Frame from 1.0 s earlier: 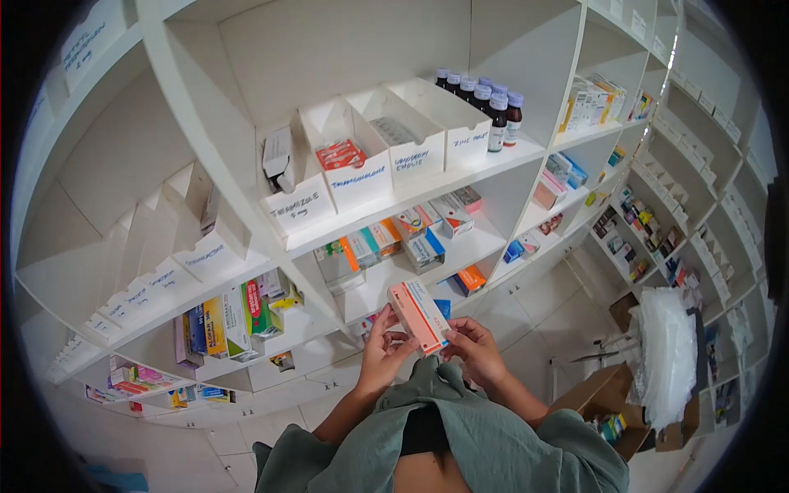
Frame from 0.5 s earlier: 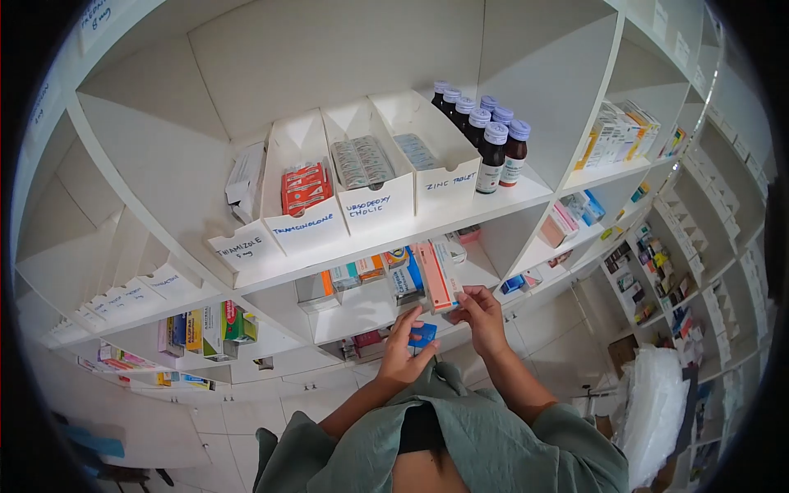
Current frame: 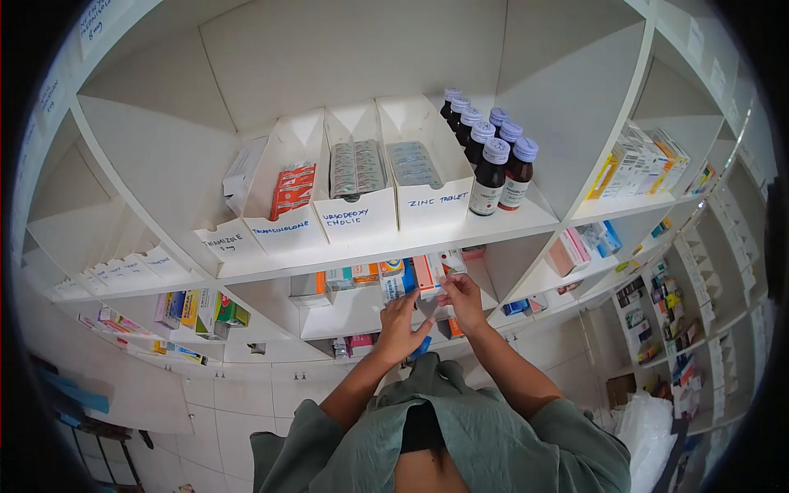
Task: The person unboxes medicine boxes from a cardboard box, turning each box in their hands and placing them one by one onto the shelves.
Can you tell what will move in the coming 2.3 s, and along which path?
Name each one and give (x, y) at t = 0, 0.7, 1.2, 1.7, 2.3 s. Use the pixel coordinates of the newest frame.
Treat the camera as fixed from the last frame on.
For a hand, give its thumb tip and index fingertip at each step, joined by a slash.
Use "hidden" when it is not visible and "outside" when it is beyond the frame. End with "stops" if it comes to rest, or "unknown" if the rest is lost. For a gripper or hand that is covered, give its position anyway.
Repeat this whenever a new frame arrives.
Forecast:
left hand: (430, 321)/(416, 290) (433, 304)/(420, 275) (439, 291)/(428, 261) (431, 292)/(423, 266) (426, 321)/(414, 288)
right hand: (444, 279)/(445, 278) (428, 272)/(434, 263) (434, 263)/(431, 251) (432, 265)/(431, 249) (448, 287)/(447, 257)

